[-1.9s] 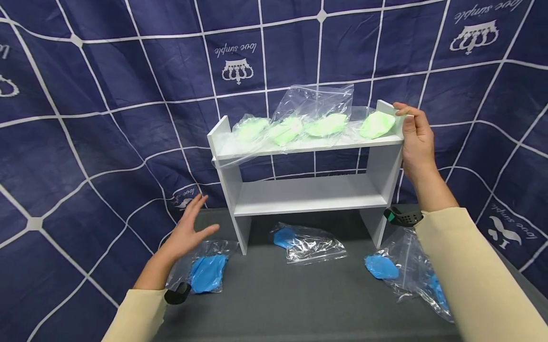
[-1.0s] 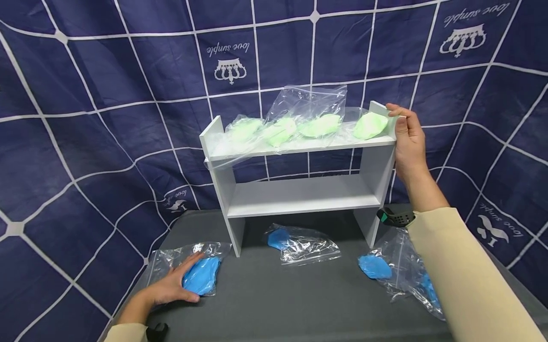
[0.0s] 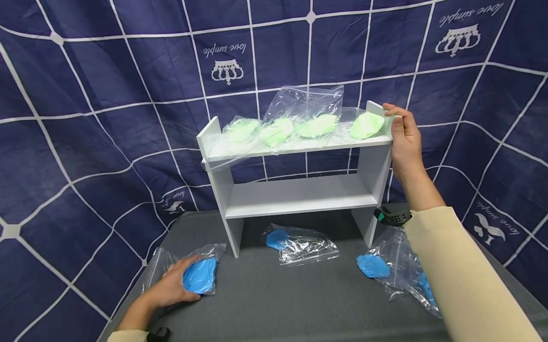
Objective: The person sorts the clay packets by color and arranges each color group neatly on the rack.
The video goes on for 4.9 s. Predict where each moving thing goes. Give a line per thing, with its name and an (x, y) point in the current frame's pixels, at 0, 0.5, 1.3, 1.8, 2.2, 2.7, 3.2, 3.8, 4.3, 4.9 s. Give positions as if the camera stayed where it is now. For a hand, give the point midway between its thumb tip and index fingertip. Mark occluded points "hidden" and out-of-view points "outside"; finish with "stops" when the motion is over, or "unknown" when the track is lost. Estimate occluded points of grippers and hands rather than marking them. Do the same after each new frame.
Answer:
blue clay packet in clear bag: (200, 276) (198, 275) (229, 271) (246, 234) (256, 199) (259, 191) (258, 192) stops
left hand: (194, 282) (195, 281) (223, 275) (237, 238) (248, 201) (253, 191) (248, 188) (243, 184) (283, 217) (294, 244)

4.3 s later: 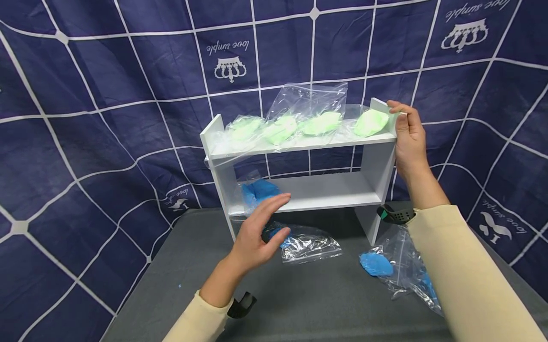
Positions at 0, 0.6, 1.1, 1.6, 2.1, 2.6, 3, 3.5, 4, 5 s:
blue clay packet in clear bag: (283, 239) (283, 239) (283, 239) (282, 237) (283, 239) (282, 247) (283, 253) (284, 261) (287, 273) (303, 227)
left hand: (286, 215) (297, 242) (283, 230) (280, 236) (278, 239) (279, 250) (280, 255) (281, 262) (282, 272) (293, 227)

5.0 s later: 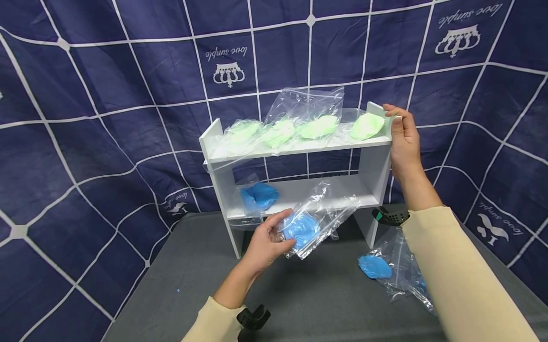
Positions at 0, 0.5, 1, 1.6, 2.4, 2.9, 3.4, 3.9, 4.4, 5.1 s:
blue clay packet in clear bag: (301, 229) (297, 188) (281, 186) (285, 193) stops
left hand: (291, 229) (286, 187) (278, 184) (279, 187) (257, 173) (195, 127) (205, 119) (207, 130) stops
right hand: (392, 113) (392, 113) (392, 113) (391, 112) (392, 113) (391, 113) (391, 114) (392, 113) (392, 114) (406, 193)

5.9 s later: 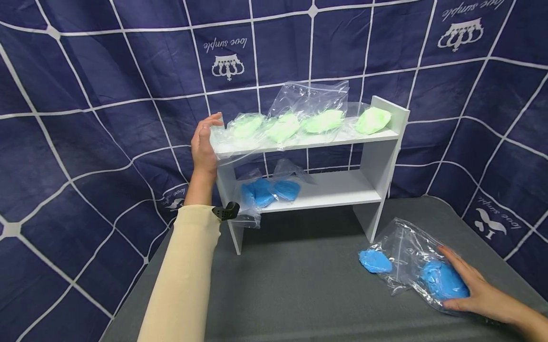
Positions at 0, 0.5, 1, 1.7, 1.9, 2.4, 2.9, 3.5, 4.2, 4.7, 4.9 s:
large blue clay packet in clear bag: (444, 282) (442, 282) (444, 282) (421, 264) (411, 258) (379, 219) (342, 189) (316, 180) (316, 187) stops
right hand: (444, 280) (441, 286) (441, 283) (416, 265) (404, 260) (372, 221) (337, 188) (311, 180) (320, 187) (352, 202) (364, 212)

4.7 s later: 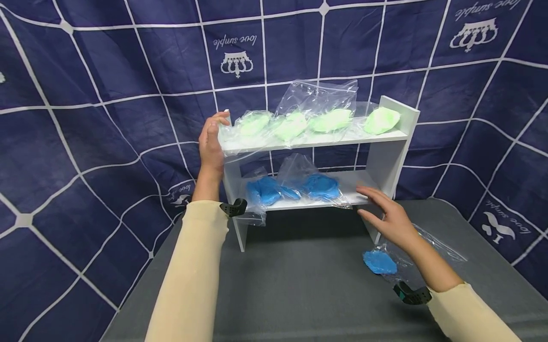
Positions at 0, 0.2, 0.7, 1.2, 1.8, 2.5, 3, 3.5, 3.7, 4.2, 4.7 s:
small blue clay packet in clear bag: (380, 262) (380, 262) (380, 262) (380, 262) (383, 263) (382, 257) (383, 234) (367, 191) (358, 174) (344, 178) (342, 179)
right hand: (359, 202) (370, 212) (371, 245) (377, 263) (376, 266) (376, 260) (382, 239) (367, 194) (356, 175) (342, 172) (346, 174)

